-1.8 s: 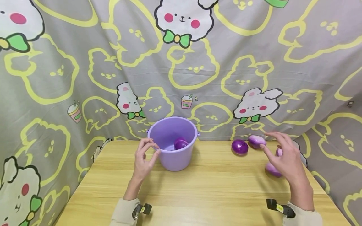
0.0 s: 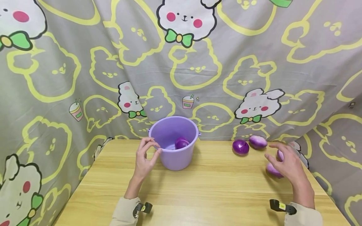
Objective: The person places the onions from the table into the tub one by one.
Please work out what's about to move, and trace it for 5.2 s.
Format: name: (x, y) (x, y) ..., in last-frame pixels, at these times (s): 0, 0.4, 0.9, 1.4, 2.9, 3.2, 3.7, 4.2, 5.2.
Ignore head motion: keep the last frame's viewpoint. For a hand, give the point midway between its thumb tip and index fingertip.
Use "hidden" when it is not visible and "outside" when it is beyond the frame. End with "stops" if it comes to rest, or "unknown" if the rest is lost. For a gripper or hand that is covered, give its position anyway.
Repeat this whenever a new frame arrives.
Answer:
pale purple onion: (275, 169) (275, 169) (275, 169) (275, 169) (276, 168) (276, 168) (276, 166) (277, 163) (279, 158)
right hand: (270, 151) (270, 154) (269, 158) (269, 161) (272, 165) (271, 165) (271, 164) (273, 161) (274, 155)

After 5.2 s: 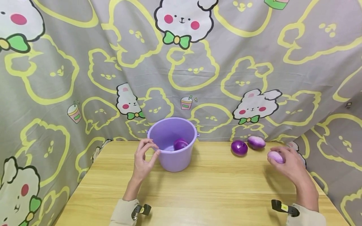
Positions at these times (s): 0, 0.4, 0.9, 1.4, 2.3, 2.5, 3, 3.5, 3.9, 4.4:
pale purple onion: (277, 158) (277, 157) (278, 156) (277, 155) (269, 151) (266, 151) (261, 149) (256, 148) (252, 147) (247, 147)
right hand: (272, 155) (273, 154) (274, 153) (274, 152) (265, 149) (263, 149) (257, 148) (252, 147) (248, 147) (242, 147)

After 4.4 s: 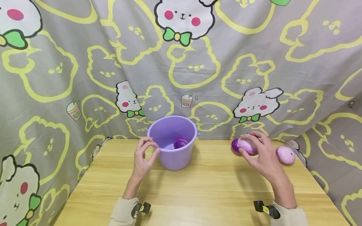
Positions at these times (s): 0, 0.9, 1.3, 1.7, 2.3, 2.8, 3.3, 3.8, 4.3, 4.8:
pale purple onion: (247, 146) (239, 144) (234, 142) (229, 142) (220, 140) (212, 139) (203, 137) (196, 134) (191, 133) (183, 134)
right hand: (243, 146) (234, 145) (229, 143) (223, 143) (213, 141) (206, 140) (197, 138) (190, 137) (184, 135) (176, 136)

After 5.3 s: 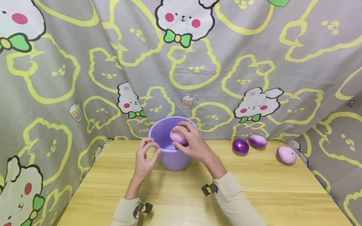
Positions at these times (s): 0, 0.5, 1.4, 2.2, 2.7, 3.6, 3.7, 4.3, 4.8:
pale purple onion: (179, 136) (177, 138) (168, 144) stops
right hand: (172, 139) (171, 141) (171, 143) (179, 140) (190, 139) (207, 136) (208, 136) (216, 135) (220, 134)

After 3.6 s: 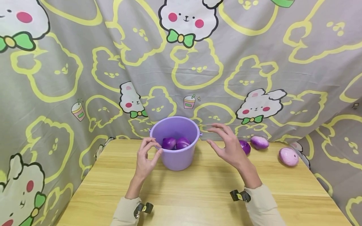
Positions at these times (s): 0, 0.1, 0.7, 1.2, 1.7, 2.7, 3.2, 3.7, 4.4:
right hand: (209, 137) (210, 136) (218, 136) (222, 135) (226, 135) (233, 138) (235, 141) (237, 144) (237, 145)

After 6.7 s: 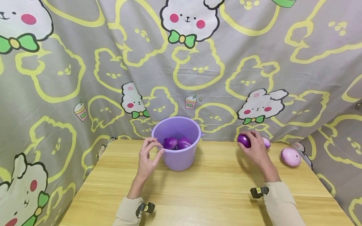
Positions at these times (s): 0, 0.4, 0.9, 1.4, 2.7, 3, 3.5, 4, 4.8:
dark purple onion: (244, 141) (245, 139) (245, 137) (245, 136) (240, 136) (237, 135) (231, 134) (225, 134) (216, 134)
right hand: (241, 139) (241, 137) (241, 136) (241, 135) (236, 135) (233, 134) (227, 134) (220, 135) (210, 136)

